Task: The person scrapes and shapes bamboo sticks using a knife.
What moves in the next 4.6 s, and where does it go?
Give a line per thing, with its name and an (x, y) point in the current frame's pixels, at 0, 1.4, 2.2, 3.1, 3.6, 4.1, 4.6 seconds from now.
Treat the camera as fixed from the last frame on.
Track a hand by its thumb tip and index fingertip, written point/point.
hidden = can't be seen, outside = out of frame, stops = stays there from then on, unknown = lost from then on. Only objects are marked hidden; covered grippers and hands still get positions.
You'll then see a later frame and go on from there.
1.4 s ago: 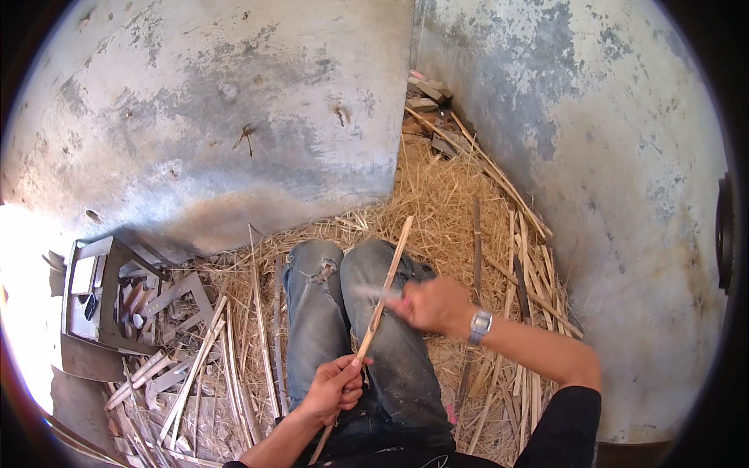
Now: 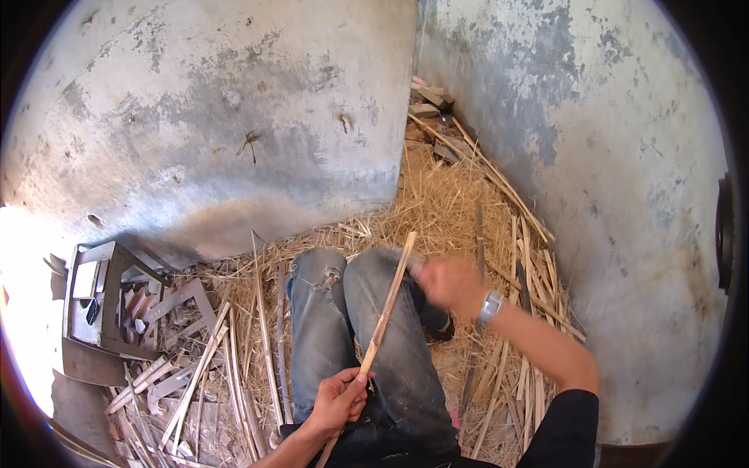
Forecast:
knife with pink handle: (421, 271) (412, 279) (434, 250) (424, 278) (421, 271) (420, 273) (405, 287)
right hand: (414, 278)/(433, 284) (412, 284)/(436, 289) (427, 254)/(449, 265) (421, 277)/(410, 267) (432, 284)/(425, 282) (424, 294)/(408, 286) (425, 281)/(415, 265)

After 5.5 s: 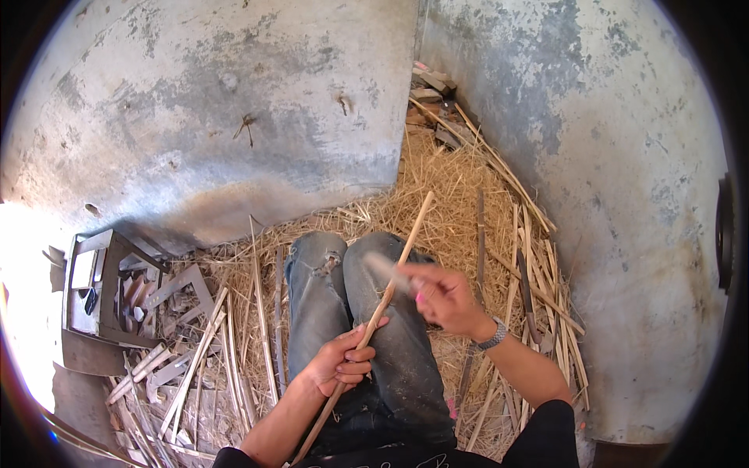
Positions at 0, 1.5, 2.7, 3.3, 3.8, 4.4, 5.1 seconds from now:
long thin bamboo strip: (373, 323) (370, 345) (368, 335) (371, 327) (374, 327) (380, 326) (382, 324)
knife with pink handle: (405, 284) (425, 297) (416, 257) (418, 278) (414, 282) (417, 265) (440, 261)
left hand: (360, 327)/(383, 322) (355, 400)/(351, 366) (341, 370)/(362, 355) (348, 352)/(370, 340) (356, 362)/(365, 341) (368, 367)/(365, 340) (358, 367)/(367, 345)
right hand: (415, 291)/(399, 270) (434, 298)/(427, 313) (419, 255)/(422, 275) (418, 273)/(421, 294) (405, 280)/(407, 294) (423, 263)/(425, 277) (444, 252)/(446, 282)

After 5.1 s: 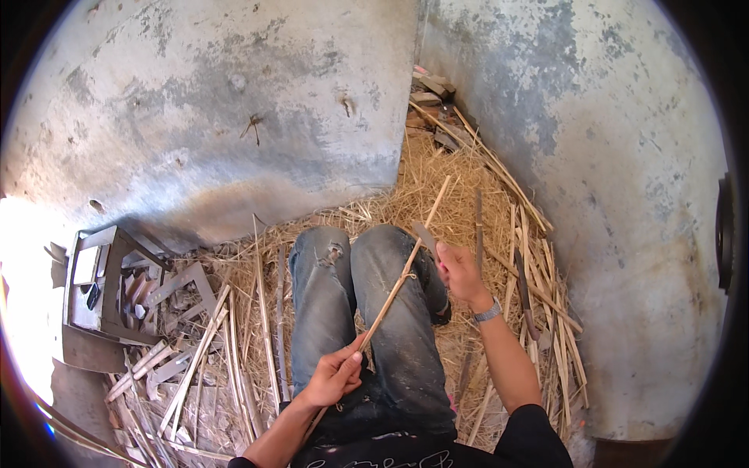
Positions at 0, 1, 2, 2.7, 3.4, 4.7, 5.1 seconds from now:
knife with pink handle: (437, 252) (430, 265) (395, 293) (400, 304) (388, 309) (396, 300) (389, 297)
right hand: (441, 243)/(443, 273) (429, 262)/(425, 276) (392, 297)/(411, 295) (394, 302)/(420, 308) (390, 312)/(420, 316) (401, 279)/(426, 290) (392, 290)/(420, 295)

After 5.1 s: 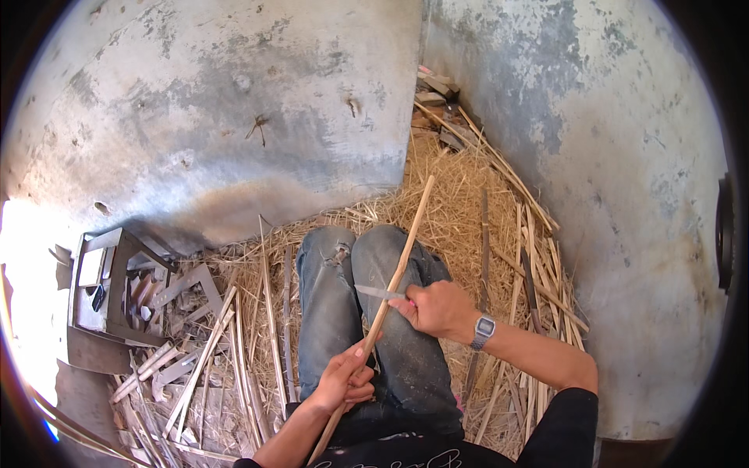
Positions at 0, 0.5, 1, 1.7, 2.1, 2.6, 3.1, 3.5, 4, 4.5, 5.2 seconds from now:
long thin bamboo strip: (380, 316) (381, 318) (382, 319) (387, 322) (386, 319) (388, 319) (395, 321) (395, 319) (392, 318) (394, 321) (385, 314)
knife with pink handle: (398, 297) (425, 252) (433, 248) (413, 266) (412, 266) (412, 276) (450, 267) (456, 273) (454, 302) (437, 290) (414, 279)
right hand: (401, 290)/(428, 295) (412, 264)/(439, 273) (437, 250)/(455, 271) (421, 269)/(412, 248) (429, 265)/(421, 247) (422, 282)/(411, 263) (458, 269)/(452, 285) (433, 277)/(437, 272) (432, 308)/(437, 305) (439, 293)/(436, 288) (410, 281)/(426, 278)

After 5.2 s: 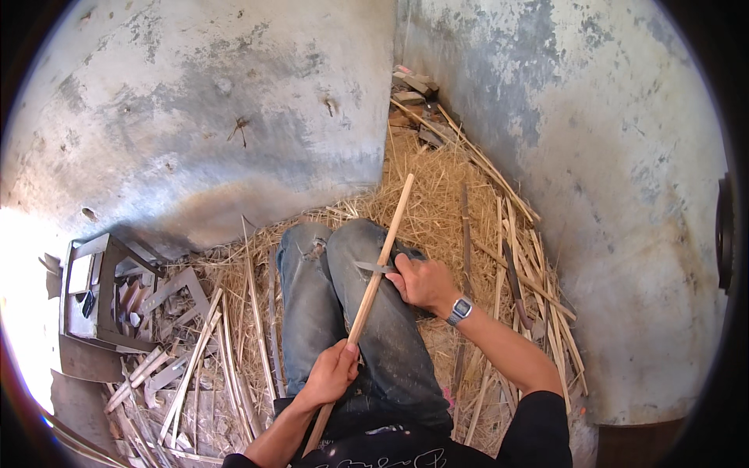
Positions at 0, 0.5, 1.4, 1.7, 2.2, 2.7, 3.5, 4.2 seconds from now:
long thin bamboo strip: (365, 307) (368, 311) (364, 317) (363, 319) (364, 315) (361, 310) (373, 280) (405, 256)
knife with pink handle: (392, 271) (439, 212) (397, 262) (386, 286) (383, 288) (378, 285) (376, 299) (462, 215)
left hand: (352, 343)/(355, 363) (350, 352)/(355, 371) (339, 342)/(363, 340) (350, 345)/(359, 325) (350, 336)/(361, 318) (350, 318)/(369, 309) (350, 304)/(370, 297) (329, 345)/(339, 346)
right hand: (388, 274)/(405, 271) (429, 199)/(429, 207) (402, 271)/(399, 253) (391, 293)/(379, 273) (397, 289)/(388, 282) (391, 292)/(378, 280) (386, 302)/(369, 282) (448, 218)/(462, 193)

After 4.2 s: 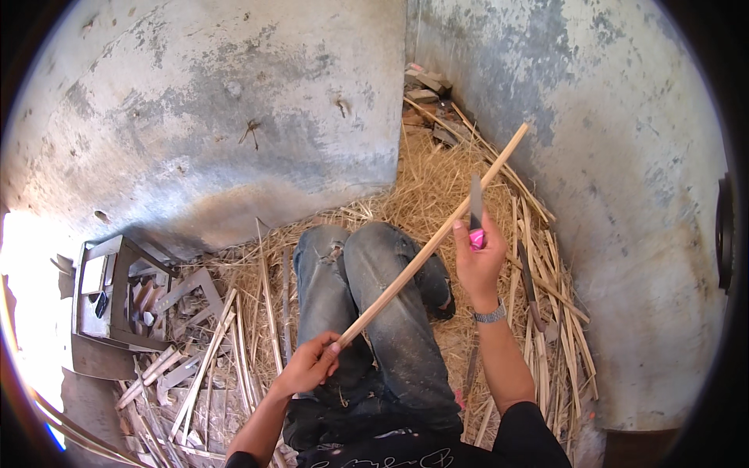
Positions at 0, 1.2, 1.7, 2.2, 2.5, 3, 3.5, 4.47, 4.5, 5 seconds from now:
long thin bamboo strip: (419, 260) (413, 238) (402, 254) (411, 224) (375, 156) (288, 259) (380, 312) (390, 299) stops
knife with pink handle: (476, 220) (405, 280) (432, 219) (380, 274) (445, 252) (431, 292) (481, 239) (435, 294) (445, 287) (394, 310)
left hand: (342, 349)/(352, 350) (358, 323)/(364, 326) (332, 350)/(332, 345) (362, 311)/(363, 312) (345, 302)/(359, 304) (360, 326)/(353, 316) (344, 334)/(342, 332) (374, 332)/(382, 337) stops
right hand: (462, 223)/(477, 197) (412, 284)/(403, 274) (436, 227)/(434, 203) (394, 285)/(376, 264) (427, 265)/(442, 220) (423, 313)/(422, 280) (473, 248)/(473, 239) (429, 293)/(429, 287) (438, 285)/(436, 279) (393, 319)/(415, 322)

